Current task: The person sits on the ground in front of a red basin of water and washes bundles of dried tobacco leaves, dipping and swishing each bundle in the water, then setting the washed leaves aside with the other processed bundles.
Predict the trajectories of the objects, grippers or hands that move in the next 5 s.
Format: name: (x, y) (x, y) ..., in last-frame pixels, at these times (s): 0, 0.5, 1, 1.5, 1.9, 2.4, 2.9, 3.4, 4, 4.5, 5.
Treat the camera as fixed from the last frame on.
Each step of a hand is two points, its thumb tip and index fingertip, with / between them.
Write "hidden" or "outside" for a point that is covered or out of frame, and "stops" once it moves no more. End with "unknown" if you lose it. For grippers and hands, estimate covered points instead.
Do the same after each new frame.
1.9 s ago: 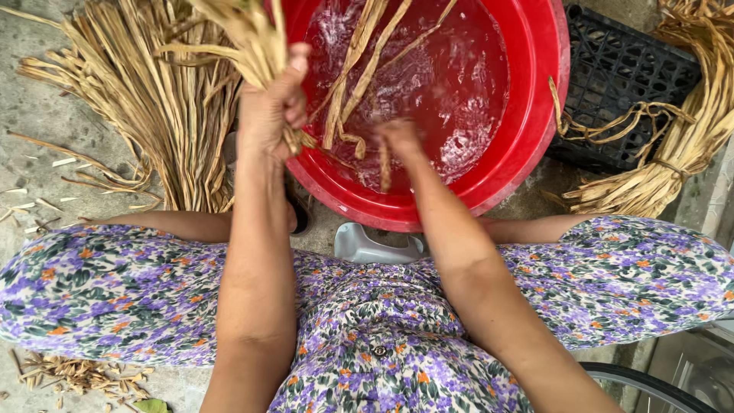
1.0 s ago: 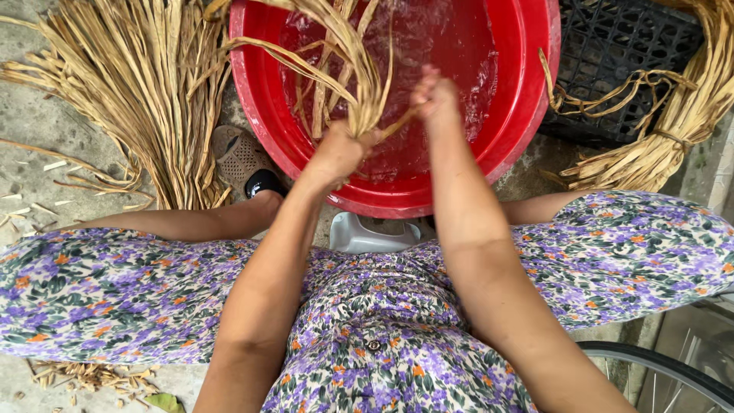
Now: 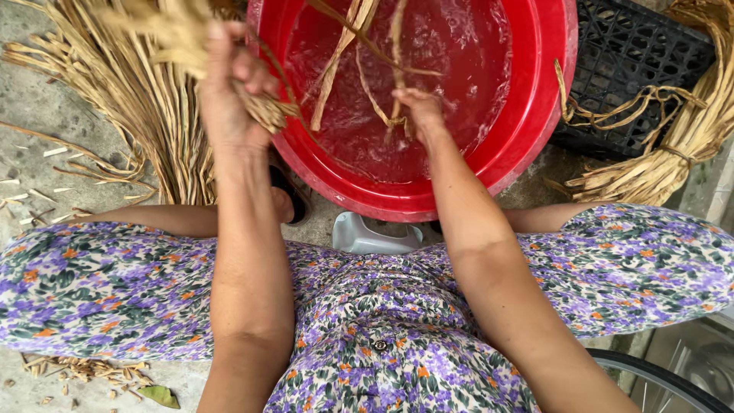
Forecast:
bundle of dried tan leaves: (189, 44) (329, 65) (345, 65) (133, 44) (68, 93) (216, 31) (323, 59) (348, 69) (146, 16) (9, 72) (310, 27)
left hand: (216, 33)/(240, 34) (366, 97)/(368, 91) (370, 126)/(373, 129) (178, 45)/(190, 50) (9, 49)/(18, 26) (268, 45)/(274, 49) (362, 112)/(353, 90) (380, 139)/(383, 122) (182, 19)/(191, 21) outside (348, 62)/(351, 52)
right hand: (395, 94)/(396, 92) (402, 70)/(401, 67) (386, 89)/(372, 89) (522, 24)/(498, 21) (324, 101)/(340, 85) (419, 98)/(411, 98) (364, 91)/(356, 94) (412, 61)/(399, 58) (524, 8)/(492, 9) (329, 83)/(328, 79) (401, 91)/(393, 109)

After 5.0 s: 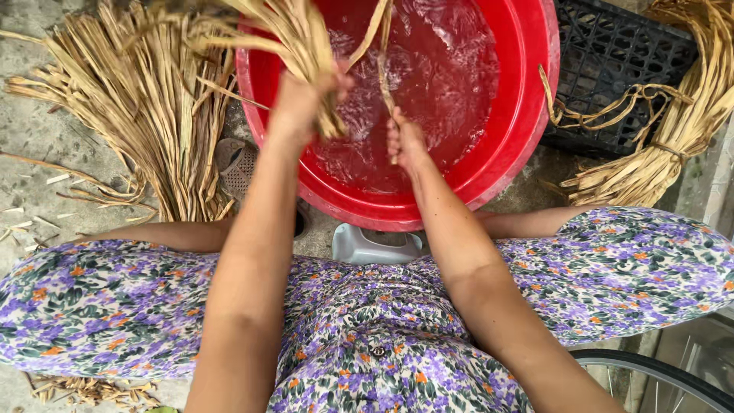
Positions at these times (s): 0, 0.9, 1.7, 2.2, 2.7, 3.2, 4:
bundle of dried tan leaves: (300, 46) (328, 85) (284, 71) (306, 77) (335, 85) (288, 63) (384, 61)
left hand: (339, 78)/(341, 68) (344, 154)/(354, 137) (328, 102)/(330, 95) (361, 128)/(357, 121) (364, 156)/(366, 153) (357, 138)/(351, 126) (386, 136)/(384, 139)
right hand: (394, 102)/(387, 120) (469, 65)/(455, 60) (393, 103)/(385, 105) (364, 96)/(353, 94) (475, 56)/(463, 51) (345, 113)/(332, 107) (397, 134)/(398, 128)

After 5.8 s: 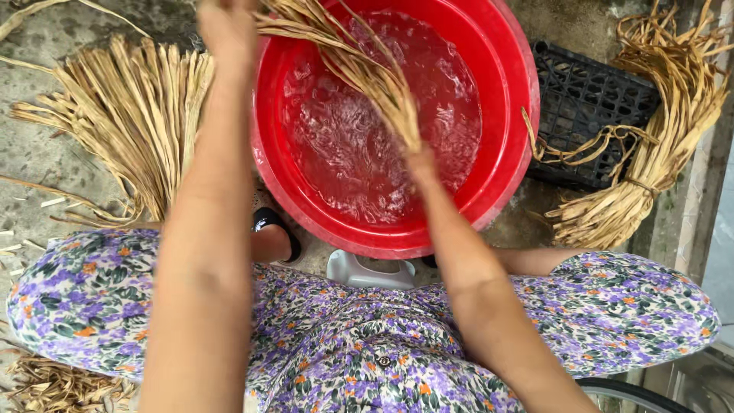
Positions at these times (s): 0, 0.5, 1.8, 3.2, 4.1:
bundle of dried tan leaves: (361, 71) (364, 72) (419, 55) (444, 139) (379, 106)
left hand: outside (385, 144)/(370, 149) (346, 100)/(344, 109) (303, 8)/(312, 17) (363, 132)/(339, 118)
right hand: (402, 141)/(406, 143) (379, 161)/(378, 167) (429, 132)/(431, 121) (537, 250)/(546, 199) (414, 166)/(416, 168)

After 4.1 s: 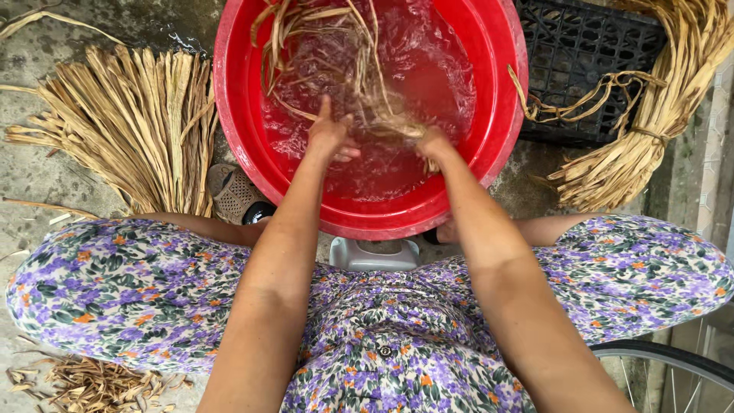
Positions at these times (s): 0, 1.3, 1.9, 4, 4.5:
bundle of dried tan leaves: (367, 86) (363, 3) hidden (588, 69) (588, 69)
left hand: (351, 114)/(326, 103) (285, 14)/(295, 40) (291, 52)/(294, 52) (127, 122)/(125, 133) (212, 173)/(170, 168)
right hand: (410, 143)/(413, 145) (694, 47)/(687, 49) (660, 64)/(657, 69) unknown

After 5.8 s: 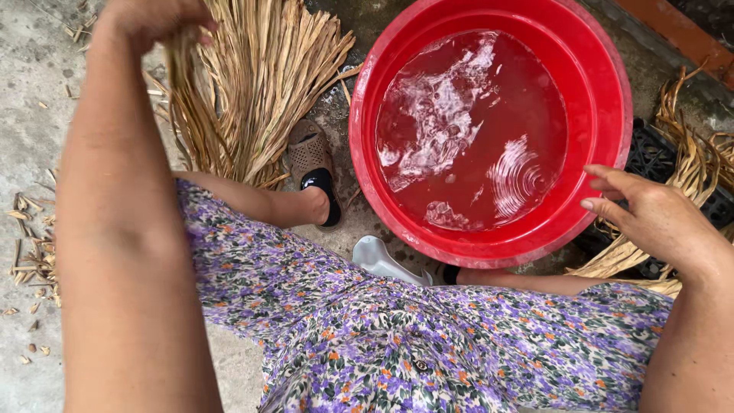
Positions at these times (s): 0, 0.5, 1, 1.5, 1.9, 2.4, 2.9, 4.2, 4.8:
bundle of dried tan leaves: (186, 92) (191, 71) hidden (588, 107) (540, 88) (549, 89) (591, 121) (671, 161) (671, 161)
few thin dried leaf strands: hidden hidden hidden hidden hidden hidden hidden outside (383, 74)
left hand: (203, 14)/(198, 9) (248, 9)/outside unknown
right hand: (594, 202)/(596, 166) (545, 117)/(592, 28) (468, 63)/(483, 52) (454, 125)/(485, 129) (416, 137)/(412, 143) (411, 147)/(408, 146) (444, 128)/(453, 133) (514, 145)/(501, 138) (446, 142)/(444, 145)

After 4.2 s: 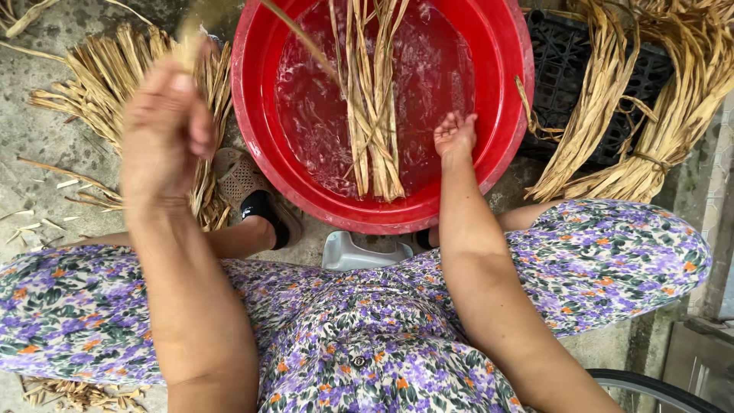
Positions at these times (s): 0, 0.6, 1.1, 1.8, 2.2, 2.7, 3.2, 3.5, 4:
few thin dried leaf strands: (189, 46) (309, 89) (323, 92) (329, 80) (288, 64) (239, 62) (344, 98) (368, 116) (73, 73)
left hand: (203, 87)/(219, 71) (342, 135)/(355, 135) (361, 138)/(364, 136) (355, 148)/(350, 146) (282, 117)/(297, 111) (273, 84)/(292, 90) (370, 140)/(369, 143) (380, 158)/(386, 174) (33, 65)/(58, 45)
right hand: (472, 110)/(455, 108) (404, 128)/(403, 132) (370, 108)/(360, 102) (366, 119)/(358, 110) (468, 103)/(454, 94) (430, 121)/(425, 126) (386, 94)/(368, 100) (441, 106)/(436, 102) (383, 108)/(389, 114)

